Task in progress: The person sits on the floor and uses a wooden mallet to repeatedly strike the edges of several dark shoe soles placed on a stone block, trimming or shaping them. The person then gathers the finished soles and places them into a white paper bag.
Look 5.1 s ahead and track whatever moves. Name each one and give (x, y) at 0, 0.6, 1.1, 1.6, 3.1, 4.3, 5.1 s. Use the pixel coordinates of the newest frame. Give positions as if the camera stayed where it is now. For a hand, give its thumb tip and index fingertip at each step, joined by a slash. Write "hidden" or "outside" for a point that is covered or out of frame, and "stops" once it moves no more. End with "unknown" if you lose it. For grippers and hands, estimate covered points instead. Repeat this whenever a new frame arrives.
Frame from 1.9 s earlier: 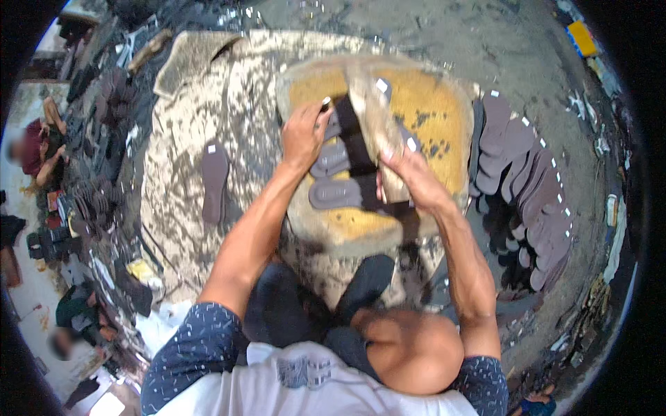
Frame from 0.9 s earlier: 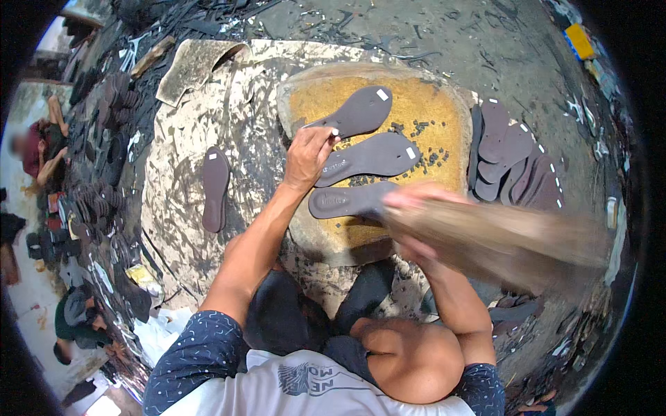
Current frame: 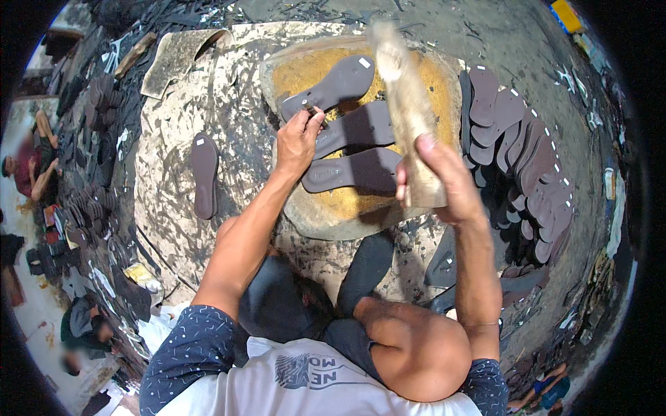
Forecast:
wooden mallet: (408, 120) (377, 164) (379, 162) (360, 160) (366, 176) (372, 205) (456, 177)
small metal punch: (310, 108) (295, 111) (320, 125) hidden hidden (339, 168) (413, 219)
left hand: (318, 115)/(316, 116) (297, 112)/(301, 109) (328, 134)/(325, 132) (331, 150)/(329, 139) (341, 168)/(339, 161) (342, 185)/(342, 176) (340, 190)/(350, 161)
right hand: (421, 135)/(403, 144) (383, 179)/(375, 182) (384, 176)/(377, 177) (370, 193)/(372, 192) (382, 231)/(387, 211) (386, 248)/(388, 221) (434, 205)/(441, 190)

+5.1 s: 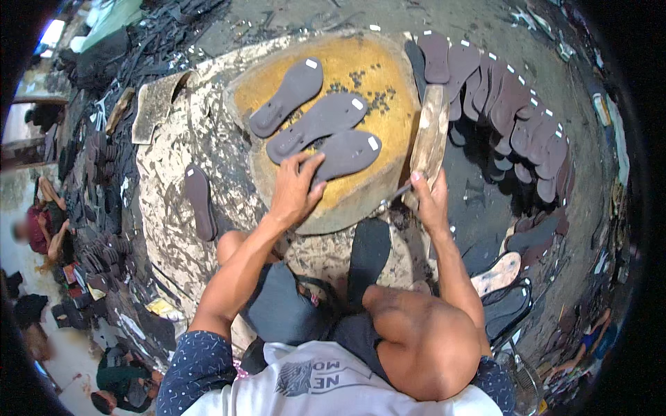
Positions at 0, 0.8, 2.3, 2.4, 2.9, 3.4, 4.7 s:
wooden mallet: (429, 140) (405, 150) (407, 147) (406, 145) (427, 119) (386, 184) (429, 159)
small metal punch: (398, 193) hidden (323, 140) (325, 140) (329, 146) (294, 133) hidden
dark shoe sole: (317, 125) (317, 125) (317, 125) (317, 125) (317, 125) (317, 125) (365, 119)
dark shoe sole: (338, 158) (288, 95) (329, 174) (329, 174) (329, 174) (329, 174) (379, 122)
left hand: (321, 183)/(321, 153) (266, 117)/(285, 105) (335, 147)/(332, 148) (336, 147)/(333, 148) (342, 156)/(335, 153) (327, 138)/(329, 142) (333, 157)/(342, 119)
right hand: (414, 174)/(419, 159) (400, 173)/(401, 163) (401, 177)/(404, 166) (400, 177)/(403, 167) (425, 167)/(426, 144) (391, 208)/(387, 204) (410, 190)/(417, 178)

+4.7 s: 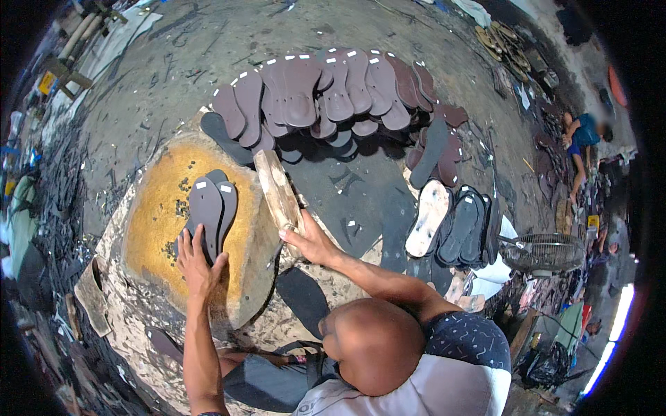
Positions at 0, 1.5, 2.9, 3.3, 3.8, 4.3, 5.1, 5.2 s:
wooden mallet: (279, 196) (263, 213) (248, 237) (247, 235) (212, 248) (228, 239) (195, 214) (194, 215)
small metal punch: hidden (275, 259) (186, 241) (186, 238) (167, 228) (149, 217) (155, 220) (135, 239)
dark shoe sole: (166, 345) (137, 304) (159, 250) stops
left hand: (218, 256)/(197, 227) (171, 325)/(146, 321) (191, 240)/(190, 237) (193, 237)/(191, 236) (206, 241)/(200, 235) (152, 215)/(157, 214) (161, 220)/(159, 219) (138, 232)/(144, 229)
right hand: (282, 233)/(286, 215) (273, 241)/(272, 227) (260, 252)/(261, 247) (257, 246)/(259, 242) (240, 262)/(237, 236) (238, 247)/(244, 249) (205, 227)/(210, 222) (202, 222)/(206, 220)

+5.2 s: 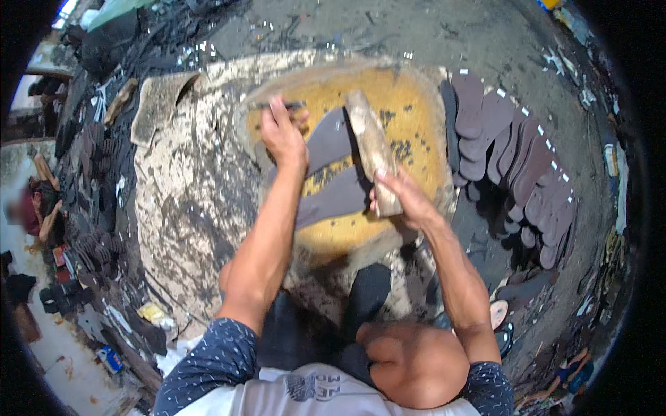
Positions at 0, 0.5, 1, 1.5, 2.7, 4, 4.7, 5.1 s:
wooden mallet: (373, 153) (376, 176) (314, 170) (348, 186) (350, 193) (349, 221) (486, 322) (356, 235)
small metal punch: (283, 105) (276, 142) (262, 146) (248, 151) (266, 163) (278, 181) (307, 207) (331, 188)
left hand: (297, 105)/(302, 105) (283, 145)/(284, 146) (296, 158)/(297, 150) (261, 146)/(268, 144) (266, 163)/(279, 167) (279, 190)/(284, 188) (315, 216)/(310, 209) (277, 193)/(284, 193)
right hand: (379, 171)/(373, 166) (387, 194)/(375, 194) (336, 210)/(348, 193) (357, 206)/(353, 206) (359, 216)/(356, 216) (358, 249)/(355, 248) (411, 302)/(409, 253) (366, 257)/(363, 254)

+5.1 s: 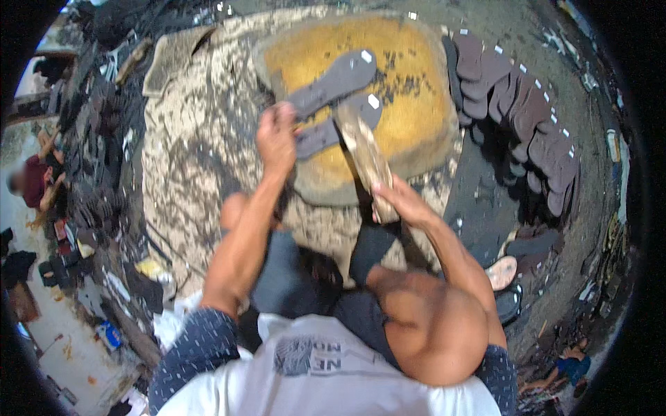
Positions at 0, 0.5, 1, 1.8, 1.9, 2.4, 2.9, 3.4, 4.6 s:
wooden mallet: (366, 164) (426, 137) (438, 135) (413, 87) (412, 89) (376, 89) hidden hidden hidden
small metal punch: (344, 111) (380, 80) (421, 48) (301, 116) hidden hidden hidden hidden hidden
dark shoe sole: (333, 84) (347, 80) hidden hidden hidden hidden hidden hidden hidden
stack of brown soles: hidden hidden hidden (96, 121) (96, 121) (96, 121) (96, 121) (98, 112) (102, 147)
stack of brown soles: hidden hidden hidden (102, 102) (102, 102) (102, 102) (102, 102) (110, 89) (151, 131)
left hand: (291, 118)/(297, 121) (327, 100)/(315, 98) (421, 46)/(414, 55) (299, 131)/(290, 118) (271, 132)/(263, 120) (182, 241)/(175, 239) (152, 230)/(147, 234) (104, 124)/(110, 142) (105, 151)/(109, 161)
right hand: (377, 184)/(373, 188) (409, 156)/(401, 153) (406, 154)/(409, 147) (436, 94)/(441, 82) (443, 82)/(451, 72) (338, 48)/(344, 31) (137, 51)/(144, 42) (113, 103)/(127, 90) (128, 95)/(142, 90)

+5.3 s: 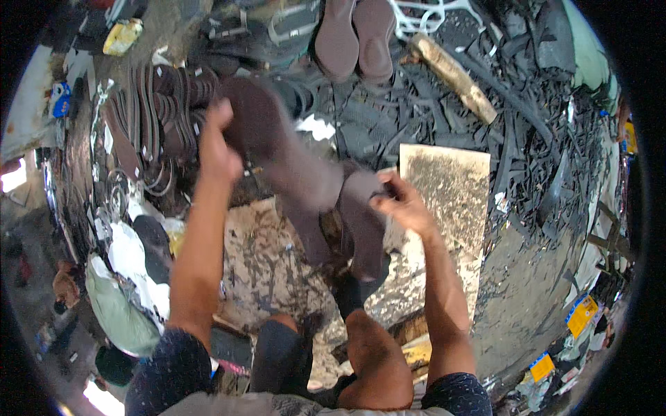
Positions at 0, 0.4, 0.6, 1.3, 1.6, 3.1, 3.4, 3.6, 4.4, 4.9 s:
stack of brown soles: (276, 146) (314, 219) (314, 219) hidden hidden hidden hidden hidden hidden hidden
stack of brown soles: (363, 220) (371, 214) (371, 214) (371, 214) (371, 214) (336, 275) (373, 306) (365, 288) (330, 315) (340, 308)
stack of brown soles: (337, 38) (337, 38) (326, 35) (216, 147) (312, 248) (292, 248) (263, 268) (272, 251) (292, 262) (290, 260)
stack of brown soles: (375, 37) (380, 34) (368, 31) (314, 226) (299, 208) hidden hidden hidden hidden hidden
left hand: (233, 106)/(240, 92) (304, 140)/(288, 122) (328, 54)/(296, 54) (211, 180)/(199, 160) (289, 265)/(289, 224) (280, 269)/(275, 239) (267, 295)/(234, 253) (284, 281)/(258, 252) (259, 285)/(244, 259) (155, 303)/(154, 302)
right hand: (379, 199)/(380, 176) (389, 42)/(399, 44) (368, 44)/(385, 45) (337, 253)/(342, 226) (357, 271)/(370, 214) (335, 283)/(340, 253) (358, 322)/(394, 292) (357, 300)/(397, 279) (326, 324)/(321, 309) (359, 332)/(388, 311)

